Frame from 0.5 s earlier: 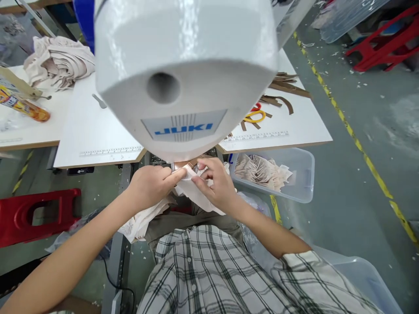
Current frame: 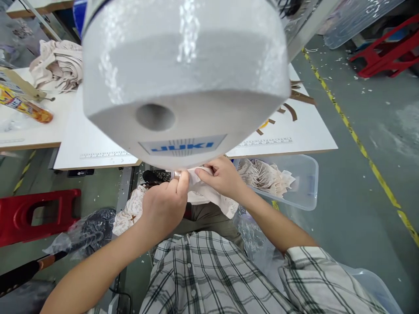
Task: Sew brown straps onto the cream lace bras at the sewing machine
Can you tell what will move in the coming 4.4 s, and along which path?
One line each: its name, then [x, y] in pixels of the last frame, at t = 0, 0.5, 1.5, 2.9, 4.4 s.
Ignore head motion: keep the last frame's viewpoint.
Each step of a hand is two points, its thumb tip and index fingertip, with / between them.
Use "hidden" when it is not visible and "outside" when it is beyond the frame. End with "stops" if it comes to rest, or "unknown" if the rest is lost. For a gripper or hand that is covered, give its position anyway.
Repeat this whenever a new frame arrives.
cream lace bra: [206, 194] [209, 189] [209, 188] [194, 202] [210, 207]
red and yellow scissors: [264, 125] [264, 125] [264, 125] hidden [266, 157]
left hand: [179, 186]/[185, 173] [181, 183]/[182, 179] [178, 182]/[181, 173] [163, 198]/[168, 199] [177, 197]/[176, 205]

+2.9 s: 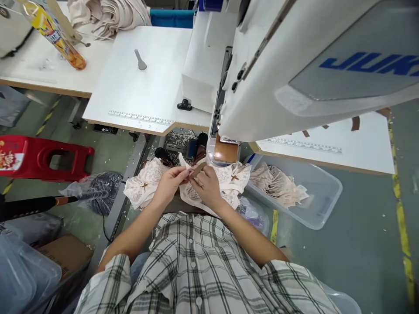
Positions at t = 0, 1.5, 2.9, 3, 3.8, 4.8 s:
cream lace bra: [219, 181] [241, 189] [221, 182] [222, 182] [226, 186] [247, 180]
red and yellow scissors: hidden [323, 154] [223, 194] [224, 195] [320, 118] [328, 114]
brown strap: hidden hidden hidden hidden [200, 167] [247, 147]
left hand: [188, 169]/[190, 172] [212, 169]/[204, 178] [206, 170]/[202, 180] [206, 169]/[201, 180] [196, 166]/[196, 166] [230, 166]/[228, 161]
right hand: [192, 178]/[191, 176] [317, 159]/[318, 146] [218, 200]/[219, 185] [219, 200]/[219, 186] [294, 140]/[293, 132] [250, 146]/[250, 151]

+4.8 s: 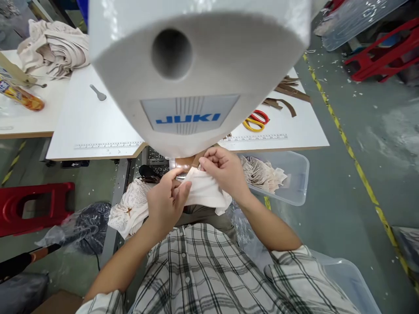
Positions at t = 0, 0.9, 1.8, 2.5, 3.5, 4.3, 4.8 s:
cream lace bra: [204, 190] [201, 178] [206, 177] [209, 179] [205, 189] [206, 194] [198, 218]
brown strap: [197, 160] hidden hidden hidden [204, 160] [226, 217] [183, 202]
left hand: [187, 180]/[187, 175] [178, 170]/[180, 162] [181, 172]/[182, 164] [180, 172]/[182, 166] [173, 176]/[178, 172] [189, 204]/[189, 203] [171, 216]/[170, 227]
right hand: [199, 160]/[202, 163] [190, 141]/[190, 142] [192, 140]/[190, 142] [196, 144]/[192, 140] [204, 155]/[201, 162] [199, 232]/[200, 237] [220, 207]/[220, 196]

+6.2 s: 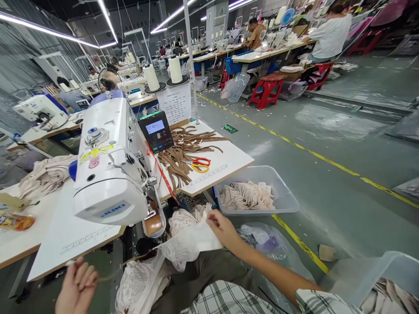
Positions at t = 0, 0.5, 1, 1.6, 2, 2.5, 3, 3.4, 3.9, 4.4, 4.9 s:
cream lace bra: [190, 237] [191, 235] [188, 232] [180, 237] [173, 238] [179, 235] [182, 232] [178, 233] [173, 237] stops
brown strap: [128, 263] hidden hidden hidden [178, 240] [174, 232] [185, 241] [180, 237] [176, 235] [183, 241] [183, 241]
left hand: [86, 256]/[84, 263] [189, 259]/[189, 272] [177, 251]/[188, 247] [179, 260]/[183, 262] [163, 250]/[170, 256] [171, 246]/[173, 246] [180, 251]/[180, 256] [177, 247]/[177, 245] [174, 251]/[178, 248] [175, 249]/[174, 256] [177, 244]/[173, 250]
right hand: [205, 222]/[200, 222] [188, 261]/[187, 261] [176, 234]/[175, 236] [179, 271]/[175, 261] [185, 235]/[184, 237] [173, 246]/[171, 247] [184, 249]/[182, 252] [182, 249]/[181, 250] [182, 248]/[182, 245] [180, 249]/[180, 249] [178, 248]/[181, 250]

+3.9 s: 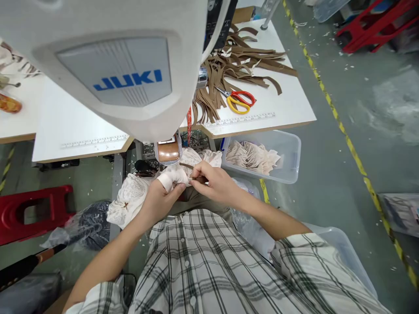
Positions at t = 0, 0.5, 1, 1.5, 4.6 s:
cream lace bra: [187, 170] [187, 169] [187, 169] [179, 183] [181, 161]
brown strap: [190, 169] [196, 177] [197, 177] hidden [180, 151]
left hand: [186, 184]/[189, 182] [187, 182]/[183, 187] [190, 178]/[183, 182] [118, 202]/[137, 163] [173, 167]/[167, 147]
right hand: [194, 183]/[195, 180] [190, 182]/[189, 182] [189, 182]/[191, 184] [180, 174]/[177, 176] [172, 125]/[162, 114]

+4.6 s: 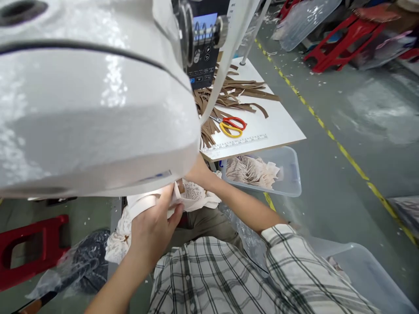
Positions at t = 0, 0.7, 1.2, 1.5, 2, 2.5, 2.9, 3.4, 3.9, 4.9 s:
cream lace bra: [183, 197] [176, 198] [203, 208] [198, 200] [189, 202] [198, 197] [194, 205] [190, 208] [183, 213] [184, 213]
red and yellow scissors: [230, 126] [230, 126] [230, 126] [230, 126] [230, 126] [230, 126] [237, 130] [207, 222] [211, 230] [226, 170]
brown strap: [181, 186] [179, 185] [200, 195] hidden hidden hidden hidden hidden hidden hidden
left hand: [175, 204]/[168, 183] [175, 209]/[151, 183] [201, 248]/[202, 222] [192, 220]/[188, 232] [183, 217]/[187, 224] [181, 210]/[180, 219] [173, 213]/[173, 222] [172, 214]/[175, 222] [165, 216]/[167, 227] [161, 215]/[166, 223]
right hand: [171, 161]/[161, 150] [186, 176]/[185, 173] [200, 208]/[198, 210] [193, 219]/[193, 222] [189, 216]/[187, 209] [221, 152]/[213, 149] [235, 133]/[236, 126] [208, 233]/[201, 218] [211, 237]/[203, 222] [222, 177]/[218, 165]

